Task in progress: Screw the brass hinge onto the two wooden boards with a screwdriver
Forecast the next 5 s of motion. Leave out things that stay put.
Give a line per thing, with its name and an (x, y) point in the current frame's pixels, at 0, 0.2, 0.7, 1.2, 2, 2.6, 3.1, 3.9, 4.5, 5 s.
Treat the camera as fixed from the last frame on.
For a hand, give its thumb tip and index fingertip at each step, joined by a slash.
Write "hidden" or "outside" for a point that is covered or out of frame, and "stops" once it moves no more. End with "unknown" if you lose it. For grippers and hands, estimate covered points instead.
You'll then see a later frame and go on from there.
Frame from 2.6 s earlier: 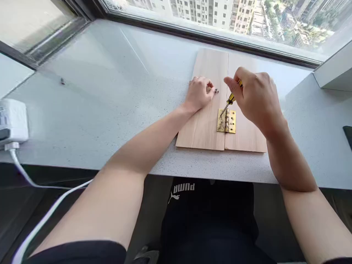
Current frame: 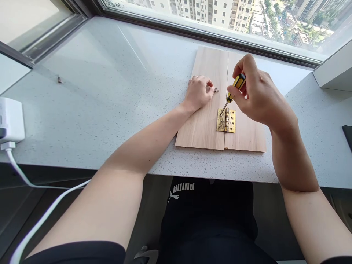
right hand: (223, 86)/(232, 82) (221, 76)/(233, 83) (218, 80)/(224, 81) (222, 82)/(230, 83) (221, 77)/(236, 85) (226, 77)/(239, 82) (219, 77)/(234, 87) (228, 88)/(239, 82) (224, 90)/(236, 84) (222, 81)/(225, 78)

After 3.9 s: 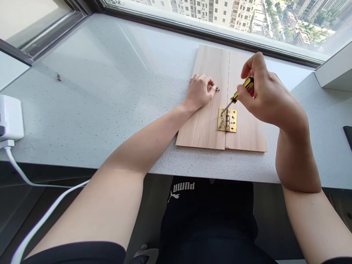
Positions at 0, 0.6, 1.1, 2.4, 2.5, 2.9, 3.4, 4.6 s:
yellow and black screwdriver: (237, 96) (235, 96) (232, 92) (231, 88) (232, 87) (232, 87) (232, 86) (266, 55)
left hand: (215, 88)/(215, 88) (214, 87)/(215, 88) (214, 88)/(215, 89) (214, 87)/(214, 88) (214, 87)/(214, 88) (214, 88)/(214, 89) (217, 100)/(223, 96) (222, 116)/(217, 114)
right hand: (229, 87)/(241, 81) (225, 89)/(238, 83) (224, 80)/(227, 77) (224, 70)/(226, 65) (228, 66)/(225, 63) (230, 65)/(224, 56) (230, 71)/(227, 50) (278, 47)/(289, 2)

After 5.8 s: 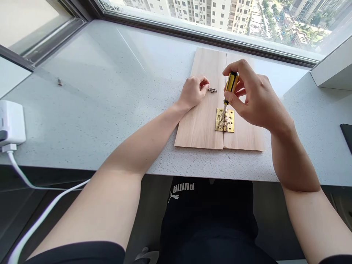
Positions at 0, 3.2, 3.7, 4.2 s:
yellow and black screwdriver: (228, 96) (222, 102) (225, 109) (226, 105)
left hand: (212, 86)/(209, 87) (219, 78)/(209, 87) unknown
right hand: (225, 93)/(223, 82) (211, 98)/(212, 105) (219, 93)/(221, 103) (220, 98)/(216, 100)

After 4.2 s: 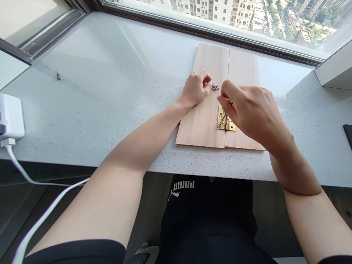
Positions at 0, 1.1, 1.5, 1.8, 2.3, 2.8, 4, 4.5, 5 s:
right hand: (223, 96)/(219, 97) (227, 98)/(219, 99) (223, 92)/(222, 99) (227, 96)/(216, 98) (228, 94)/(218, 97) (225, 94)/(221, 101) (229, 98)/(221, 98) (224, 96)/(227, 97) (227, 102)/(228, 98)

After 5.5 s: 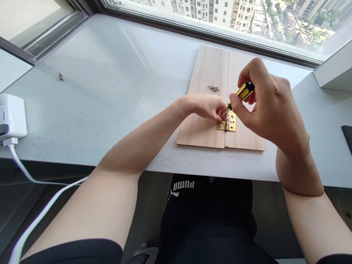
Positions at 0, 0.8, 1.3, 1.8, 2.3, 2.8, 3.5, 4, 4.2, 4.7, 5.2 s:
yellow and black screwdriver: (237, 99) (251, 90) (251, 91) (252, 90) (280, 78) (280, 81) (249, 97) (235, 106) stops
left hand: (223, 123)/(223, 121) (221, 123)/(223, 122) (225, 123)/(217, 123) (223, 126)/(219, 125) (226, 116)/(217, 123) (219, 117)/(218, 117) (217, 94)/(218, 94) (215, 89)/(215, 91) (215, 88)/(215, 89) stops
right hand: (233, 96)/(235, 90) (245, 84)/(255, 79) (243, 85)/(256, 78) (247, 84)/(260, 79) (229, 74)/(245, 61) (276, 74)/(317, 75) (247, 96)/(259, 89) (229, 107)/(237, 102) (228, 106)/(238, 102) (229, 108)/(233, 105) (226, 107)/(233, 103)

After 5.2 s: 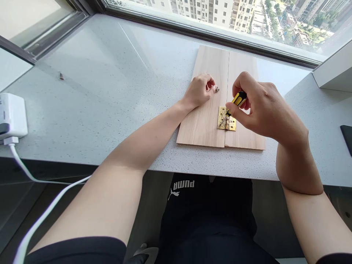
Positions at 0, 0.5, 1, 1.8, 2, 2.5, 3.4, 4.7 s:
right hand: (226, 106)/(233, 103) (225, 78)/(231, 97) (214, 85)/(229, 97) (223, 92)/(227, 104) (229, 98)/(222, 101) (223, 102)/(224, 105) (225, 93)/(232, 99) (228, 103)/(227, 102)

